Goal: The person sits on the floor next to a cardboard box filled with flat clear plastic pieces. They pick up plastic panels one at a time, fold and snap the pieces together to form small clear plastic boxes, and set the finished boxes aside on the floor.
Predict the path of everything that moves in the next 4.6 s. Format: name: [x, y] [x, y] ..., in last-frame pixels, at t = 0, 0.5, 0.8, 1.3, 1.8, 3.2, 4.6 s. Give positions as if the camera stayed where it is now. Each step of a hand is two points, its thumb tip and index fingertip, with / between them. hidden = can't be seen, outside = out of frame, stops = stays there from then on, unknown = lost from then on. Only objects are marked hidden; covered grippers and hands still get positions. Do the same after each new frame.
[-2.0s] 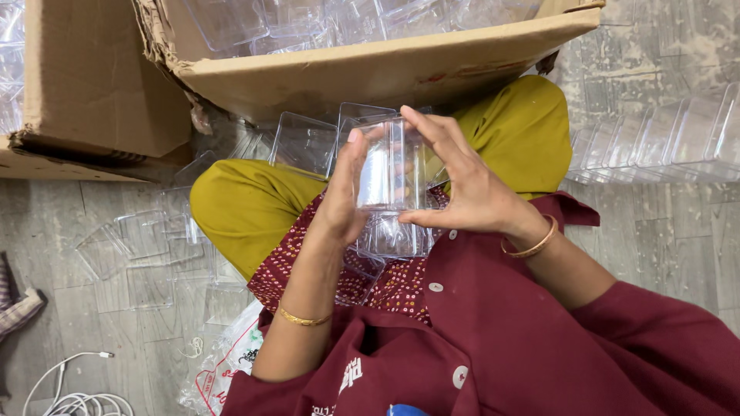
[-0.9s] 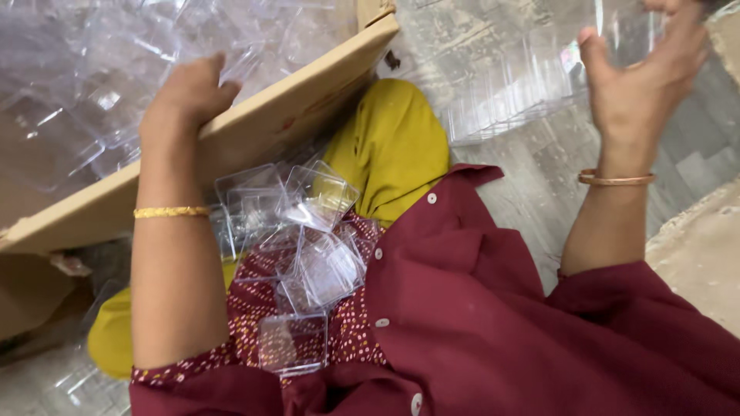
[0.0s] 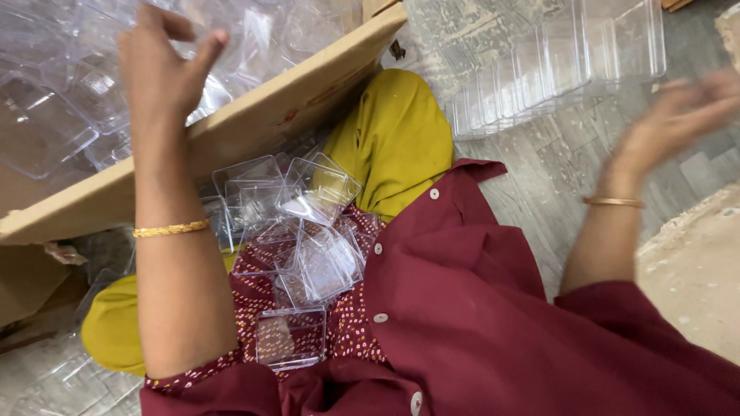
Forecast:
clear plastic box: [624, 40] [629, 45] [650, 3] hidden hidden hidden hidden
stack of clear plastic boxes: [532, 79] [535, 82] [563, 40] outside outside stops
clear plastic box base: hidden hidden hidden hidden hidden [256, 213] [293, 219]
left hand: [221, 46]/[181, 40] [178, 51]/[152, 48] [189, 71]/[162, 62] [182, 108]/[149, 97] [200, 130]/[162, 114] [220, 214]/[251, 185] [289, 190]/[300, 164]
right hand: [685, 77]/[723, 75] [453, 137]/[511, 127] [466, 102]/[523, 93] [469, 15]/[524, 8] [474, 8]/outside [450, 56]/outside [364, 239]/[312, 146]

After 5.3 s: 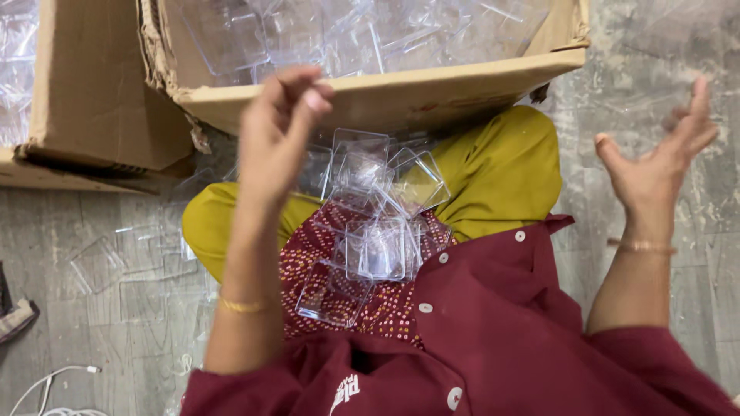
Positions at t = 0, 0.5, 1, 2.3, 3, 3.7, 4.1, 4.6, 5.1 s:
clear plastic box base: [638, 116] [592, 156] [575, 165] stops
clear plastic box lid: [661, 110] [598, 153] [582, 165] stops
clear plastic box lid: hidden hidden [415, 180] [457, 160] [457, 152] [415, 179] [438, 169] [396, 193] [398, 194]
clear plastic box base: hidden hidden [298, 31] [376, 196] [129, 219] hidden hidden hidden hidden
clear plastic box base: hidden hidden hidden hidden hidden hidden [286, 3] [357, 194] [376, 192]
right hand: [593, 142]/[694, 85] [571, 159]/[643, 130] [413, 166]/[415, 150] [439, 210]/[486, 97] [443, 200]/[490, 93] [421, 225]/[450, 120] [430, 225]/[463, 121] [403, 239]/[416, 126] [400, 241]/[407, 133]

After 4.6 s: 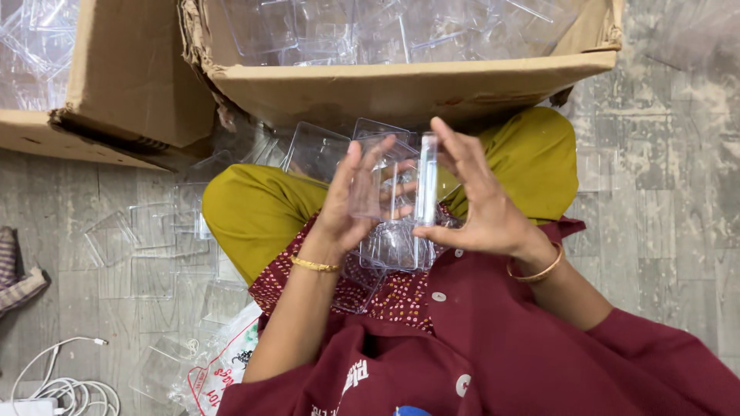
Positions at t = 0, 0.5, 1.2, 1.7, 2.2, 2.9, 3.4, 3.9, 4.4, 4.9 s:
clear plastic box lid: [428, 179] [428, 182] [431, 188] [653, 135] [605, 172] [621, 168] stops
clear plastic box base: [379, 183] [397, 182] [400, 189] [625, 138] [593, 175] [608, 167] stops
clear plastic box base: hidden hidden hidden hidden hidden [297, 22] [376, 173] [380, 187] [384, 191] [391, 197]
clear plastic box lid: hidden hidden hidden hidden hidden hidden [441, 148] [414, 179] [427, 191] [422, 199]
left hand: [347, 144]/[394, 139] [375, 148]/[408, 147] [384, 154]/[411, 152] [370, 31]/[364, 12] [319, 87]/[319, 77] [285, 26]/[281, 14] [342, 164]/[340, 144] [362, 169]/[373, 157] [334, 155]/[386, 151] [360, 160]/[398, 161]
right hand: [415, 233]/[438, 120] [411, 236]/[427, 128] [410, 243]/[424, 134] [572, 165]/[683, 114] [562, 177]/[636, 157] [535, 154]/[546, 137] [446, 152]/[447, 132] [400, 218]/[418, 202] [416, 235]/[436, 134] [409, 247]/[416, 144]

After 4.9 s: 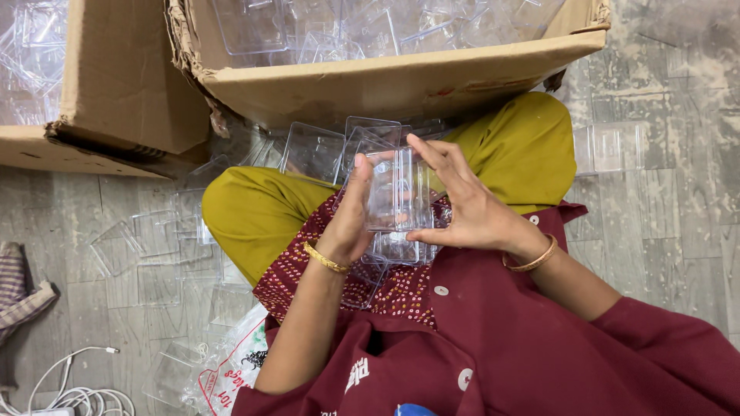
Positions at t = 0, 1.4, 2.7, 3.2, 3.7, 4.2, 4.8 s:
clear plastic box base: [387, 191] [631, 147] stops
clear plastic box lid: [416, 188] [647, 144] stops
clear plastic box base: hidden hidden [299, 161] [373, 200] [384, 190] stops
clear plastic box lid: [431, 174] [431, 174] [416, 173] [405, 191] [411, 188] [413, 191] [409, 195]
left hand: [357, 157]/[396, 156] [351, 39]/outside [240, 182]/[264, 155] [351, 166]/[374, 146] [364, 158]/[394, 148] [370, 160]/[395, 146] [374, 162]/[399, 156]
right hand: [412, 242]/[412, 137] [594, 161]/[659, 130] [389, 198]/[405, 138] [409, 232]/[407, 137] [413, 237]/[413, 132] [411, 243]/[410, 137] [405, 248]/[409, 147]

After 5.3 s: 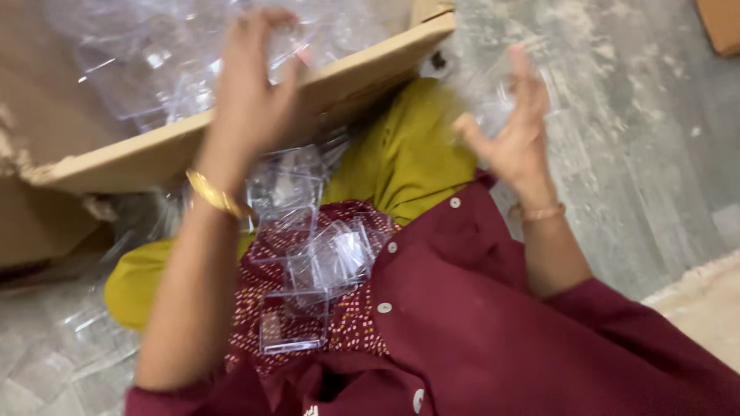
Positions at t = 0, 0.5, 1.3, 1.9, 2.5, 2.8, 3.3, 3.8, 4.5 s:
clear plastic box base: [486, 98] [534, 95] stops
clear plastic box lid: [504, 92] [544, 91] stops
clear plastic box base: hidden hidden hidden [274, 216] [167, 258] hidden hidden hidden hidden
clear plastic box lid: hidden hidden [331, 154] [351, 174] [368, 156] [365, 141] [368, 180] [358, 177] [379, 159]
clear plastic box base: hidden hidden hidden hidden hidden hidden [218, 9] [133, 230] hidden
left hand: [299, 68]/[284, 39] [288, 56]/outside unknown
right hand: [457, 133]/[515, 57] [512, 114]/[561, 71] [354, 154]/[350, 142] [351, 193]/[356, 173] [373, 205]/[371, 108] [371, 178]/[366, 87] [382, 180]/[348, 146] [383, 191]/[341, 146] [399, 155]/[359, 126]

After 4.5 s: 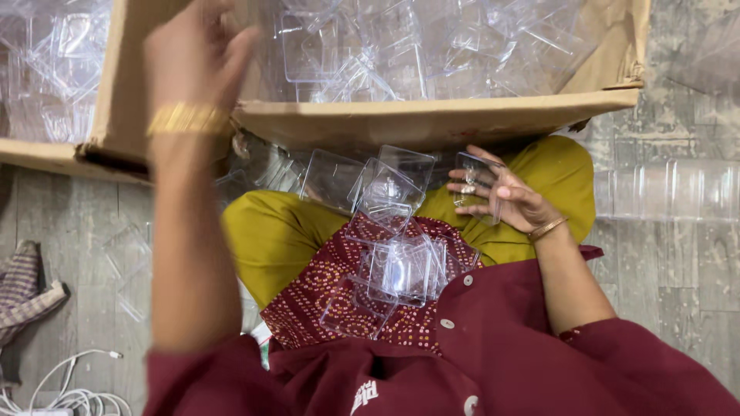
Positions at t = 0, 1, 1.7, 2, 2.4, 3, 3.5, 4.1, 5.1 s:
clear plastic box lid: [478, 187] [432, 203] [433, 220] [433, 223] [438, 229] outside [730, 182] outside outside
clear plastic box base: hidden [382, 205] [399, 215] [402, 216] [410, 221] [732, 187] [711, 182] [733, 182] [733, 182]
clear plastic box base: hidden hidden hidden hidden hidden hidden hidden [292, 155] [396, 201]
left hand: [245, 60]/[217, 43] [358, 189]/[380, 177] [384, 178]/[413, 171] [387, 179]/[413, 175] [399, 183]/[423, 181] [357, 88]/[354, 62] [354, 66]/[349, 55] [226, 141]/[273, 123] [377, 186]/[396, 169]
right hand: [502, 192]/[468, 150] [429, 241]/[433, 159] [418, 261]/[430, 162] [418, 263]/[430, 166] [416, 270]/[432, 171] [683, 192]/outside [665, 186]/outside [516, 169]/[523, 152] [420, 255]/[445, 154]

